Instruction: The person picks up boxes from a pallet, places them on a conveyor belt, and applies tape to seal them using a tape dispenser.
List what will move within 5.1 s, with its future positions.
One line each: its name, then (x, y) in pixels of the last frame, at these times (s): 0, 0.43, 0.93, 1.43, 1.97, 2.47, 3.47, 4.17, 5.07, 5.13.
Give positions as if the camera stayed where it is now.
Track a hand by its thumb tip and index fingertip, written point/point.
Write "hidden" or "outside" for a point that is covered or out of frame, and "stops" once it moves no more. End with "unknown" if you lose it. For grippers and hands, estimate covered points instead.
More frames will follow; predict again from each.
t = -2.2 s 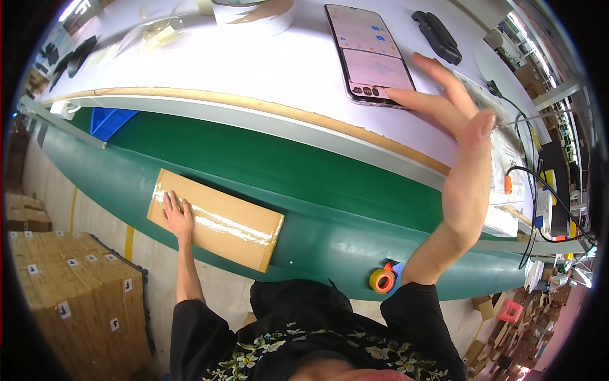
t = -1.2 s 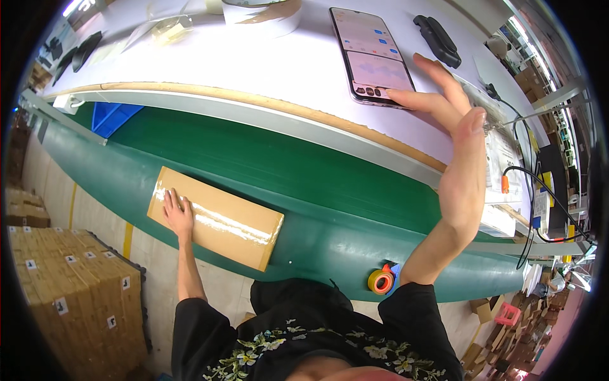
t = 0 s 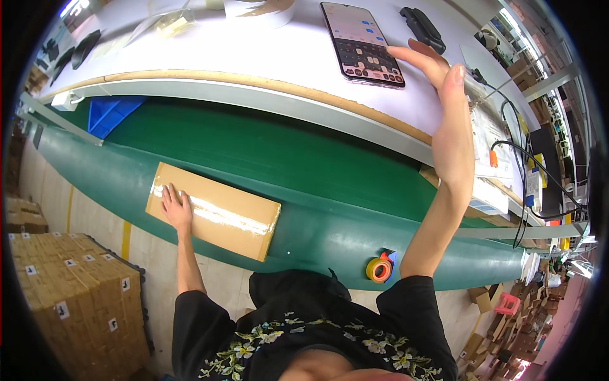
brown cardboard box with white contents: (470, 205) (470, 205) (470, 205) (470, 205) (470, 205) (470, 205) (470, 205) (470, 205) (440, 184) (439, 180)
right hand: (460, 67)/(405, 57) (440, 58)/(378, 49) (449, 57)/(381, 51) (446, 65)/(373, 54) (419, 25)/(356, 34) (444, 32)/(396, 29) (430, 19)/(380, 24) (453, 48)/(406, 28) (435, 167)/(440, 155) (435, 169)/(439, 157)

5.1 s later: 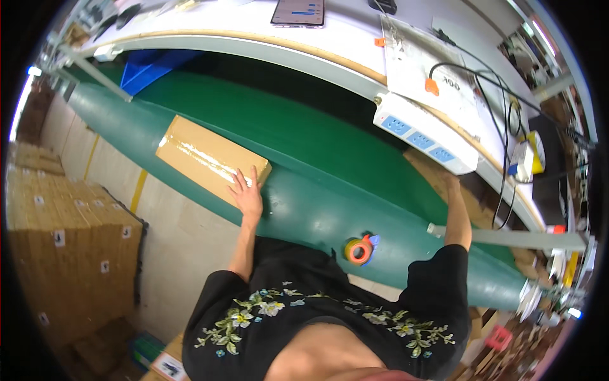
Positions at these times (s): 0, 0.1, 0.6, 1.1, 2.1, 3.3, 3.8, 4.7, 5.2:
taped brown cardboard box: (211, 160) (213, 159) (175, 155) (179, 180) stops
brown cardboard box with white contents: (445, 186) (445, 182) (421, 177) (290, 183) (289, 202) (305, 217) (313, 223) (303, 223) (303, 223)
blue and orange tape dispenser: (361, 250) (361, 250) (361, 250) (361, 250) (361, 250) (390, 253) (339, 208) (271, 204) (271, 202)
left hand: (261, 184)/(254, 166) (261, 183)/(254, 165) (212, 170)/(199, 152) (242, 187)/(243, 165) (235, 195)/(223, 173) (258, 164)/(255, 176) (278, 179)/(278, 189) (270, 190)/(276, 193) (260, 187)/(270, 190)
right hand: (439, 164)/(446, 153) (439, 166)/(446, 155) (411, 170)/(412, 166) (290, 185)/(293, 176) (380, 190)/(370, 195) (388, 254)/(397, 246) (355, 216)/(361, 185) (291, 211)/(285, 178) (290, 211)/(283, 179)

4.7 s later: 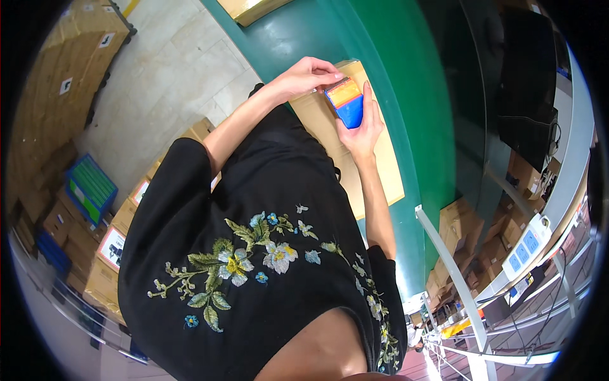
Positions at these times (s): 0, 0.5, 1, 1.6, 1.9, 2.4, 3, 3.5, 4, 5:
brown cardboard box with white contents: (350, 138) (350, 138) (350, 138) (350, 138) (352, 134) (363, 138) (363, 150) (371, 155) (368, 160) (409, 215)
blue and orange tape dispenser: (346, 103) (348, 102) (353, 135) (352, 130) (353, 129) (357, 129) (348, 133) (354, 138) (385, 213) (372, 185)
left hand: (344, 77)/(344, 82) (332, 63)/(339, 73) (330, 69)/(329, 71) (326, 66)/(320, 65) (315, 71)/(306, 49) (338, 53)/(337, 58) (371, 102)/(362, 100) (328, 57)/(308, 62) (325, 55)/(314, 40) (374, 175)/(389, 162)
right hand: (346, 113)/(372, 82) (345, 112)/(369, 80) (348, 148)/(374, 116) (346, 137)/(365, 119) (346, 136)/(364, 119) (346, 133)/(362, 116) (331, 140)/(354, 114) (334, 148)/(354, 120) (373, 217)/(388, 200) (358, 184)/(368, 173)

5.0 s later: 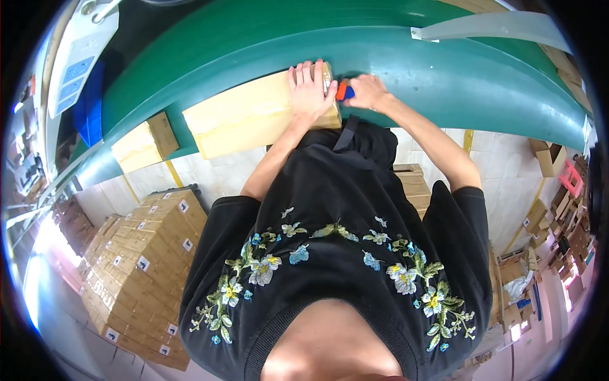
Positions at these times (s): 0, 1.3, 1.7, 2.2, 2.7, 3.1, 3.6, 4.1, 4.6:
brown cardboard box with white contents: (262, 112) (264, 130) (264, 130) (264, 130) (264, 130) (285, 120) (289, 128) (297, 131) (288, 116)
blue and orange tape dispenser: (345, 91) (371, 153) (340, 141) (332, 134) (342, 138) (342, 139) (345, 156) (344, 137) (356, 133)
left hand: (336, 83)/(323, 62) (383, 71)/(376, 82) (345, 104)/(348, 111) (334, 104)/(341, 100) (332, 43)/(335, 36) (328, 51)/(326, 41) (328, 52)/(329, 47) (336, 56)/(337, 50) (339, 81)/(344, 78)
right hand: (351, 101)/(350, 83) (363, 157)/(392, 137) (329, 148)/(362, 126) (325, 146)/(352, 122) (334, 145)/(361, 129) (334, 144)/(360, 129) (337, 165)/(361, 148) (338, 132)/(352, 125) (338, 121)/(344, 115)

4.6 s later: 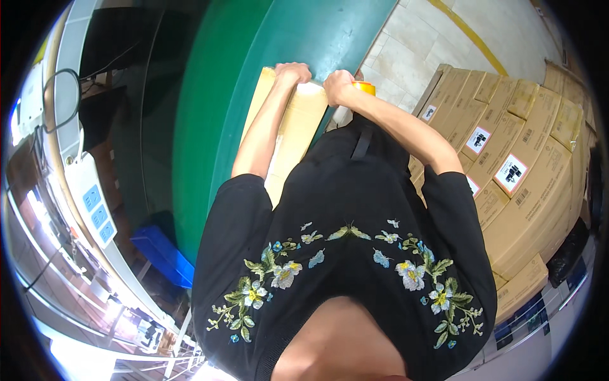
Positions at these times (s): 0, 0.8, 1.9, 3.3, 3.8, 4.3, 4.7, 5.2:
brown cardboard box with white contents: (285, 129) (277, 148) (296, 78) (318, 46) (332, 42) (334, 44) (331, 44) (327, 49)
blue and orange tape dispenser: (362, 91) (369, 50) (310, 134) (346, 122) (367, 118) (377, 115) (412, 79) outside
left hand: (306, 75)/(309, 70) (246, 181)/(244, 188) (288, 128)/(297, 124) (272, 82)/(258, 84) (292, 69)/(295, 72) (283, 79)/(290, 74) (271, 87)/(272, 74) (289, 132)/(293, 129)
right hand: (340, 99)/(340, 90) (364, 80)/(355, 66) (310, 153)/(288, 125) (341, 138)/(342, 108) (359, 131)/(358, 103) (355, 109)/(361, 103) (386, 68)/(388, 64) outside

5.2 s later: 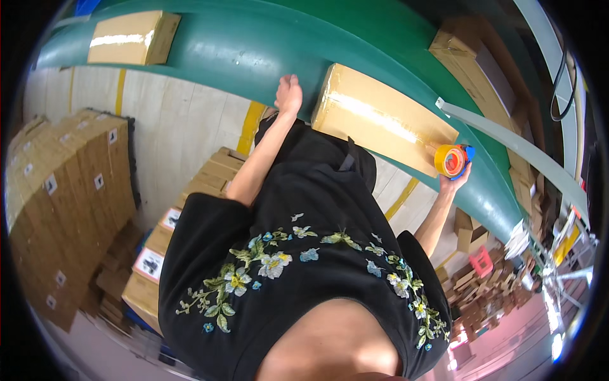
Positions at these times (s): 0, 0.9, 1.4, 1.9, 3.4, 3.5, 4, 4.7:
brown cardboard box with white contents: (381, 116) (352, 88) (139, 33) (134, 19) (121, 31) stops
blue and orange tape dispenser: (453, 160) (438, 138) (278, 40) (347, 104) (215, 14) stops
left hand: (293, 75)/(292, 76) (278, 52)/(292, 55) (107, 33)/(96, 44) (122, 28)/(108, 35) outside outside outside outside
right hand: (472, 162)/(463, 150) (452, 146)/(449, 129) (302, 19)/(281, 21) (351, 90)/(356, 89) unknown

